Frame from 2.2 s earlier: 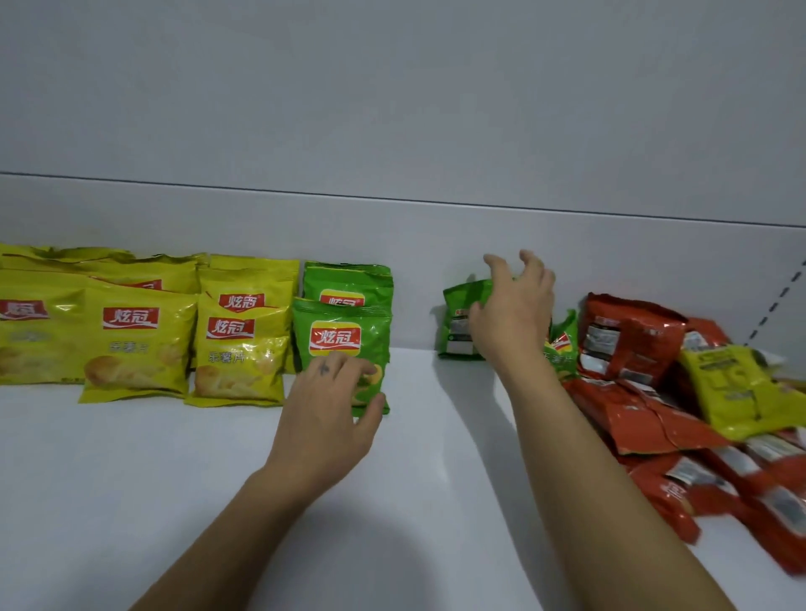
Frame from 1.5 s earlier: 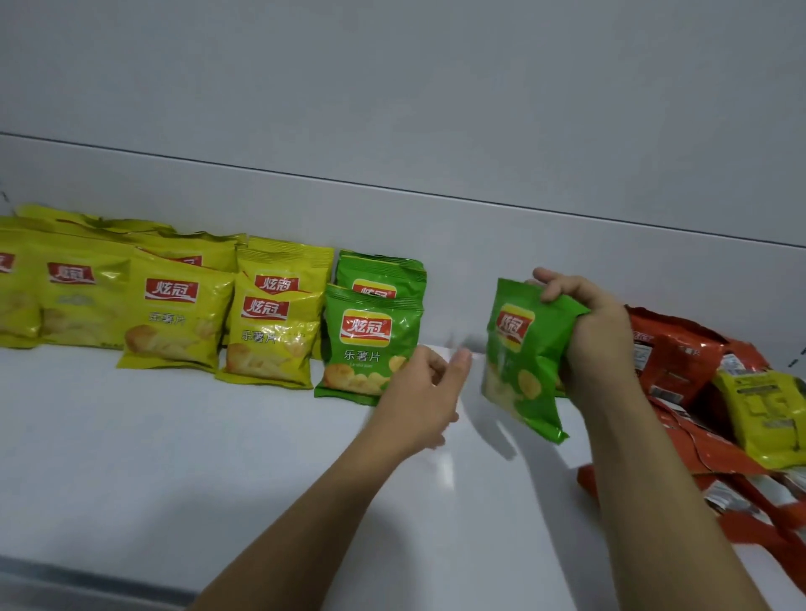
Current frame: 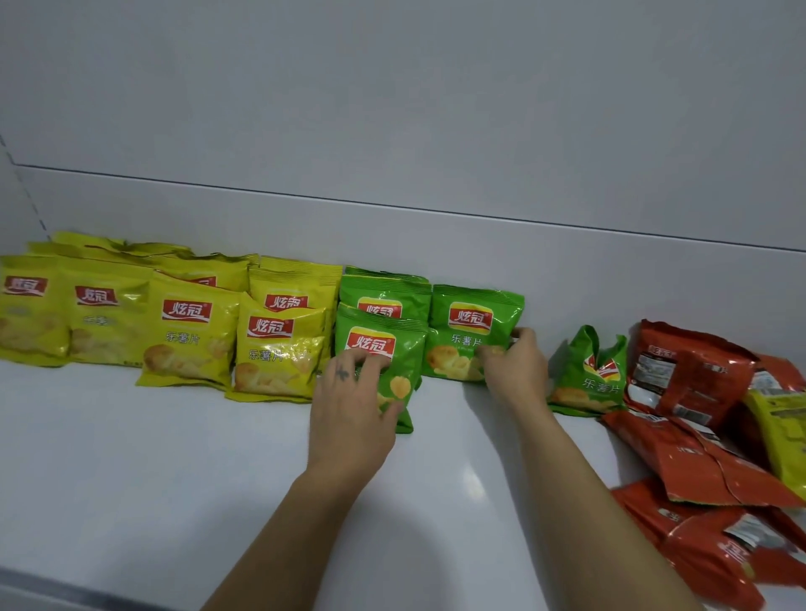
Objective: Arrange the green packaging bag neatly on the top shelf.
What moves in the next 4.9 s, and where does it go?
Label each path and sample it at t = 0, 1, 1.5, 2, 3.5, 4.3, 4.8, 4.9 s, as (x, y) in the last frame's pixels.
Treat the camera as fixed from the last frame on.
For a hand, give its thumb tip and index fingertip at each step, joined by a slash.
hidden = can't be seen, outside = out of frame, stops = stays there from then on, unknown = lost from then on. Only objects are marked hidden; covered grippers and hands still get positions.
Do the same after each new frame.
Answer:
green chip bag: (471, 331) (475, 309) stops
green chip bag: (591, 375) (534, 368) (499, 361) (473, 382) (472, 364) (465, 360) stops
yellow chip bag: (783, 435) (783, 435) (783, 435) (783, 435) (783, 435) (787, 437) (804, 353) (714, 349)
left hand: (397, 406)/(384, 366) (520, 413)/(485, 353) (464, 361)/(463, 357) (424, 381)/(426, 369) (490, 392)/(479, 352) (693, 456)/(675, 406) (630, 429)/(620, 363) (618, 424)/(596, 322)
right hand: (481, 345)/(505, 334) (532, 346)/(558, 353) (522, 344)/(519, 350) (545, 359)/(541, 363) (543, 366)/(563, 306) outside outside (771, 357)/(773, 373)

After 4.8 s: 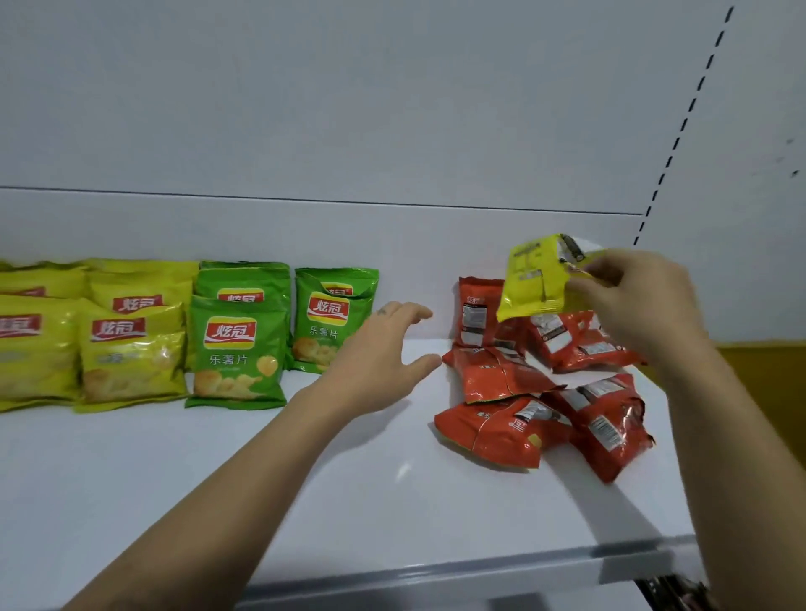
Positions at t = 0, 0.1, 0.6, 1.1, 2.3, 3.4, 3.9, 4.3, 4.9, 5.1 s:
yellow chip bag: (544, 277) (485, 282) (228, 332) (50, 378) outside outside outside outside outside outside
yellow chip bag: (130, 355) (130, 355) (130, 355) (130, 355) (130, 355) (115, 356) outside outside outside outside
left hand: (440, 353)/(432, 306) (429, 350)/(408, 275) (229, 346)/(226, 329) outside outside outside/(6, 319) outside outside outside outside
right hand: (572, 275)/(576, 276) (511, 279)/(515, 291) (263, 286)/(268, 299) (137, 203)/(131, 235) outside (94, 325)/(108, 310) outside outside outside outside

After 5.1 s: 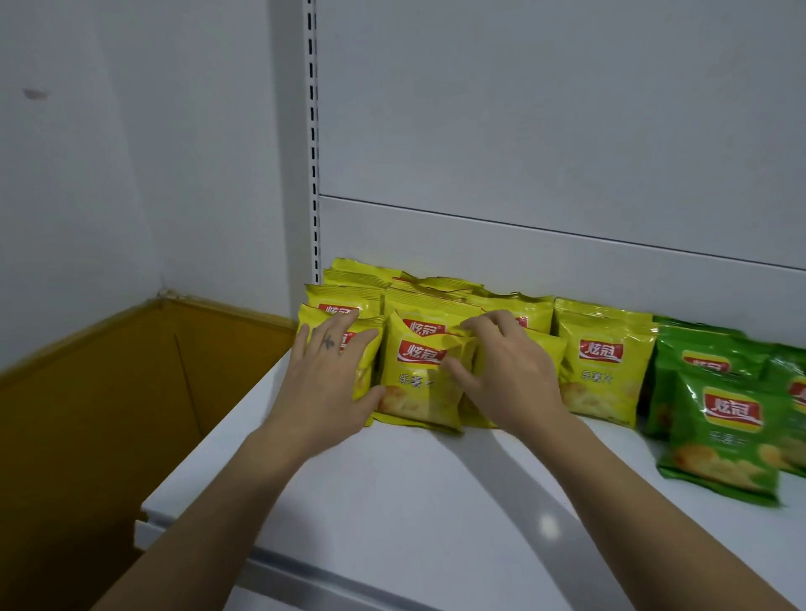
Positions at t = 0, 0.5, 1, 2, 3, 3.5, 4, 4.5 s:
yellow chip bag: (601, 368) (601, 368) (650, 323) (522, 397) stops
yellow chip bag: (619, 323) (619, 323) (619, 323) (596, 348) (676, 328) (492, 367) (321, 400) (330, 366)
left hand: (386, 388)/(374, 332) (476, 370)/(481, 316) (478, 394)/(493, 332) (497, 392)/(494, 329) (656, 341)/(622, 265) (486, 383)/(457, 359) (301, 405)/(287, 382) (314, 371)/(301, 352)
right hand: (446, 355)/(463, 321) (593, 341)/(594, 297) (689, 281)/(668, 259) (568, 321)/(571, 303) (687, 305)/(710, 291) (569, 367)/(563, 317) (341, 420)/(359, 393) (341, 381)/(376, 346)

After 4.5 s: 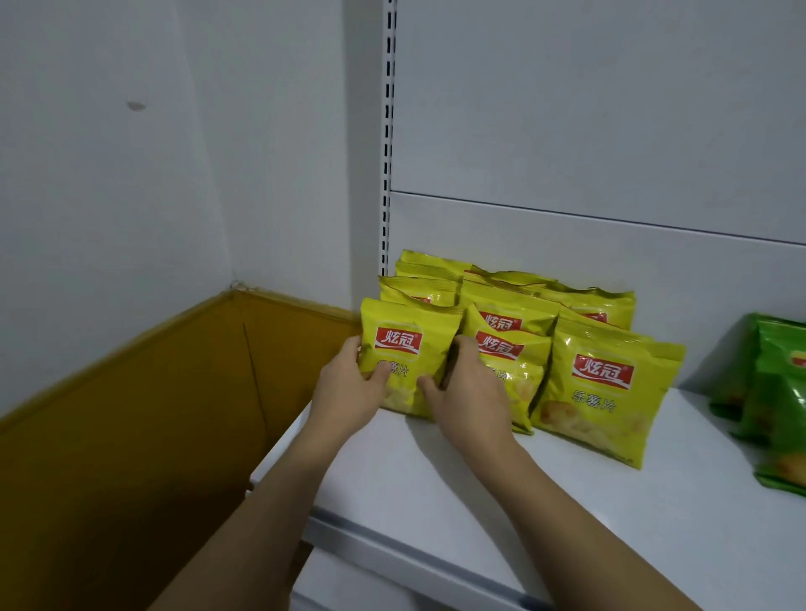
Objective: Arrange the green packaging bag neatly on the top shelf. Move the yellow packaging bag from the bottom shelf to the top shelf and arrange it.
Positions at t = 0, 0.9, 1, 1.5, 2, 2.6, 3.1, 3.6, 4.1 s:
yellow chip bag: hidden hidden hidden outside outside outside outside (482, 592) (478, 589)
left hand: (392, 362)/(379, 344) (410, 413)/(371, 353) (443, 460)/(406, 390) outside outside outside/(489, 607) (447, 573)/(459, 535) (444, 565)/(459, 535) outside/(455, 582)
right hand: (419, 372)/(452, 340) (467, 437)/(497, 356) (491, 490)/(511, 398) outside outside outside/(555, 589) outside/(486, 577) (506, 575)/(507, 573) (501, 554)/(501, 543)

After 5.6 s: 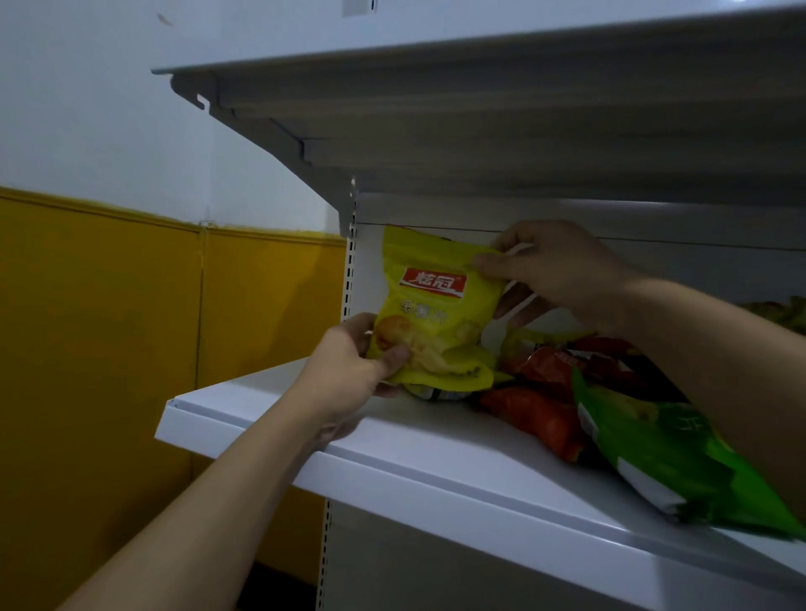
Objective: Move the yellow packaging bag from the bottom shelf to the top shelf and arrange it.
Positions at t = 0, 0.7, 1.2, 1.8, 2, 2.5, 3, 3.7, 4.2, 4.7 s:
yellow chip bag: (436, 310) (454, 282) (378, 268) (382, 306) (384, 306) (374, 299) (370, 273) (370, 273) (370, 273) (381, 314)
yellow chip bag: (449, 348) (449, 348) (449, 348) (449, 348) (449, 348) (449, 348) (442, 331) (388, 273) (319, 322) (286, 315)
left hand: (409, 347)/(406, 326) (390, 352)/(376, 318) (367, 360)/(347, 342) (339, 343)/(337, 359) (344, 353)/(340, 366) (345, 355)/(338, 366) (364, 368)/(354, 363) (408, 318)/(386, 290) (305, 324)/(306, 326) (264, 325)/(262, 324)
right hand: (472, 261)/(485, 265) (503, 236)/(500, 243) (429, 247)/(419, 248) (422, 293)/(424, 290) (426, 292)/(438, 285) (418, 286)/(437, 284) (460, 328)/(459, 319) (408, 262)/(401, 291) (404, 297)/(406, 301) (369, 314)/(393, 330)

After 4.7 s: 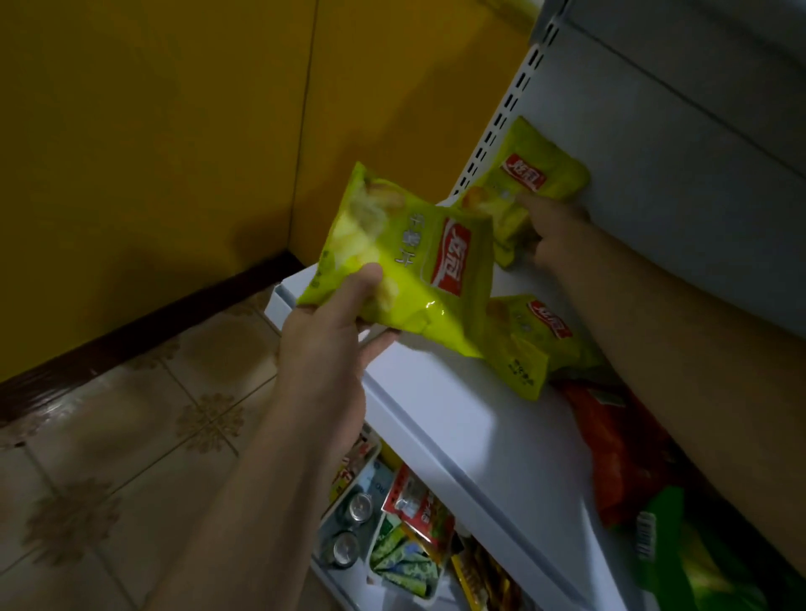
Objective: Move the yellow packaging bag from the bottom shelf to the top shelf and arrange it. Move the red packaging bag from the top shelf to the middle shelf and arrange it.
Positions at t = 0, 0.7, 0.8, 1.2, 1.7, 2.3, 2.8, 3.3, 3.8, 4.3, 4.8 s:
yellow chip bag: (520, 189) (490, 226) (483, 252) (592, 420) hidden hidden hidden hidden hidden hidden hidden
yellow chip bag: (405, 261) (367, 288) (371, 312) (375, 350) hidden hidden outside outside outside outside outside
left hand: (377, 272)/(376, 254) (352, 361)/(328, 307) (361, 397)/(315, 317) (232, 324)/(317, 317) unknown
right hand: (505, 188)/(524, 203) (475, 265)/(474, 265) (479, 296)/(469, 288) (590, 439)/(603, 414) unknown

